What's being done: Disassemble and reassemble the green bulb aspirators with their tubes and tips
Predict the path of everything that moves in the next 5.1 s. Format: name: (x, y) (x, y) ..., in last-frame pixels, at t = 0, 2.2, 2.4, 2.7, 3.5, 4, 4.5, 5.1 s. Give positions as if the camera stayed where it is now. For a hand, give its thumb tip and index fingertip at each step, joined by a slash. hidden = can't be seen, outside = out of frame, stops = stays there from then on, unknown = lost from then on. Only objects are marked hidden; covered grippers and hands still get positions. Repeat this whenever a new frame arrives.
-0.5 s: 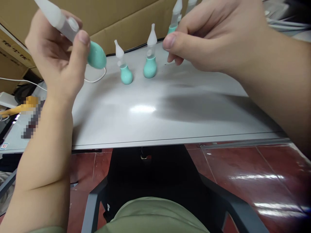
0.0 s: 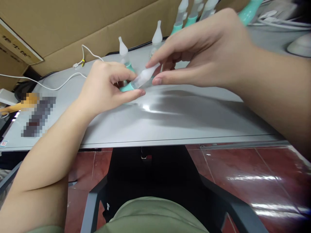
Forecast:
green rubber bulb: hidden (126, 94) (124, 94) (114, 77) (115, 86) (108, 92) stops
clear plastic tube: (138, 82) hidden (143, 97) (152, 70) (135, 63) (123, 72) (121, 72) (116, 70)
white tapered tip: (148, 73) hidden (159, 89) (169, 63) (144, 40) (130, 60) (127, 65) (124, 57)

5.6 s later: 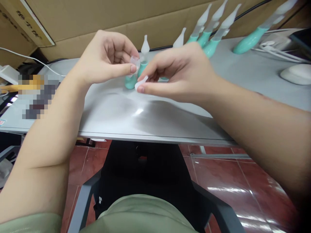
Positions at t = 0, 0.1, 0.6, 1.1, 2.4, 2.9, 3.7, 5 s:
clear plastic tube: (135, 64) (135, 65) (135, 63) (138, 66) (139, 70) (139, 71) (130, 78) (127, 93)
white tapered tip: (140, 83) (135, 97) (131, 107) stops
small clear valve cap: hidden hidden hidden (143, 65) (144, 66) (144, 69) (150, 69) (142, 97)
left hand: (145, 84)/(137, 62) (145, 83)/(137, 63) (144, 83)/(139, 57) (153, 79)/(139, 58) (162, 67)/(142, 65) (164, 70)/(140, 65) (146, 90)/(133, 77) (135, 92)/(131, 84)
right hand: (131, 91)/(142, 88) (132, 100)/(136, 100) (128, 99)/(136, 97) (127, 68)/(146, 71) (143, 65)/(148, 70) (130, 74)/(149, 75) (134, 78)/(155, 72) (143, 90)/(145, 88)

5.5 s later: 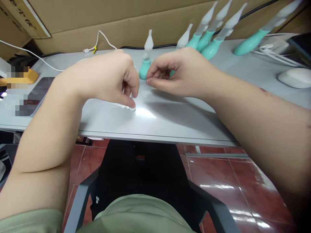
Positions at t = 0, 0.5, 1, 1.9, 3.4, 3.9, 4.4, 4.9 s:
white tapered tip: (133, 106) (140, 92) (152, 53) (149, 56) (151, 53) (152, 47) (152, 48) (152, 50)
small translucent tip insert: hidden hidden (158, 50) hidden (154, 49) (155, 47) stops
left hand: (131, 103)/(129, 100) (153, 90)/(135, 90) (174, 46)/(142, 58) (173, 74)/(152, 62) (168, 69)/(153, 59) (187, 61)/(158, 58) (182, 51)/(162, 53) (180, 57)/(157, 60)
right hand: (145, 84)/(149, 84) (141, 83)/(148, 79) (140, 74)/(151, 54) (137, 64)/(149, 60) (135, 63)/(154, 57) (145, 52)/(151, 59) (133, 60)/(159, 55) (152, 53)/(162, 48)

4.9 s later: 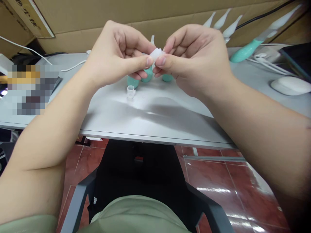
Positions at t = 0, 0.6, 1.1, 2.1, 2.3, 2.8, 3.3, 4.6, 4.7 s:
white tapered tip: (155, 55) (131, 84) (129, 103) stops
small translucent tip insert: (160, 51) (146, 98) (143, 105) stops
green rubber bulb: (147, 74) (147, 74) (147, 74) (147, 74) (149, 72) (154, 54) (158, 59) (161, 73) (160, 74)
clear plastic tube: hidden (149, 58) (149, 58) (149, 58) (150, 58) (166, 45) (180, 57) (177, 74) (177, 75)
white tapered tip: (153, 41) (153, 41) (153, 41) (153, 41) (154, 45) (188, 31) (200, 53) (194, 73) (194, 74)
left hand: (182, 63)/(159, 64) (133, 85)/(127, 88) (123, 105)/(120, 105) (153, 79)/(143, 67) (161, 68)/(148, 66) (171, 57)/(164, 55) (165, 73)/(167, 61) (170, 80)/(172, 75) (168, 83)/(172, 79)
right hand: (156, 59)/(164, 53) (147, 99)/(151, 98) (144, 106)/(146, 105) (157, 41)/(181, 57) (156, 45)/(181, 57) (154, 46)/(164, 35) (171, 71)/(190, 57) (176, 82)/(176, 73) (177, 84)/(176, 74)

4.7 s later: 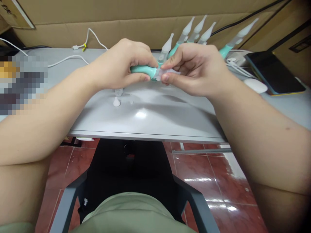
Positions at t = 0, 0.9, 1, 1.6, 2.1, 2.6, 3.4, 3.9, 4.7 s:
green rubber bulb: (143, 71) (151, 71) (149, 73) (141, 85) stops
clear plastic tube: (159, 74) (166, 68) (165, 68) (163, 68) (157, 69) (152, 70) (153, 71) (150, 68) (152, 66)
white tapered tip: (171, 72) (184, 64) (184, 63) (180, 65) (173, 65) (167, 65) (165, 67) (169, 62) (146, 102)
small clear valve cap: hidden hidden hidden (163, 73) hidden hidden hidden hidden (156, 68)
left hand: (153, 81)/(157, 77) (155, 76)/(154, 65) (155, 76)/(154, 68) (154, 78)/(160, 64) (158, 83)/(162, 73) (154, 73)/(156, 76) (156, 75)/(151, 79) (147, 74)/(150, 75) (162, 80)/(148, 68)
right hand: (160, 82)/(161, 73) (158, 75)/(171, 67) (158, 76)/(169, 66) (158, 83)/(168, 66) (161, 79)/(160, 65) (153, 76)/(159, 61) (152, 78)/(156, 67) (154, 76)/(163, 62) (147, 108)/(146, 103)

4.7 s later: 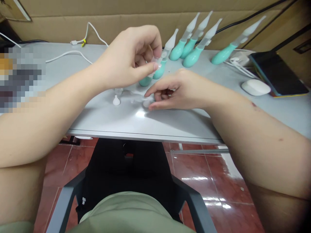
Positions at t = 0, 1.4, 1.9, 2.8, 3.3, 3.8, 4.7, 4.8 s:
clear plastic tube: (156, 63) (158, 69) (159, 71) (157, 74) (158, 75) (153, 82) (150, 95) (150, 95)
small clear valve cap: (159, 65) (164, 63) (166, 64) (164, 68) (167, 68) (165, 75) (156, 92) hidden
left hand: (166, 78)/(151, 65) (181, 71)/(155, 69) (201, 74)/(155, 65) (173, 82)/(156, 70) (157, 73)/(155, 69) (153, 86)/(147, 84) (146, 87)/(152, 87) (147, 85)/(153, 87)
right hand: (148, 108)/(148, 102) (164, 67)/(162, 67) (166, 66)/(168, 68) (156, 71)/(168, 73) (156, 71)/(169, 72) (154, 82)/(170, 74) (152, 97)/(160, 91) (154, 94)/(161, 88)

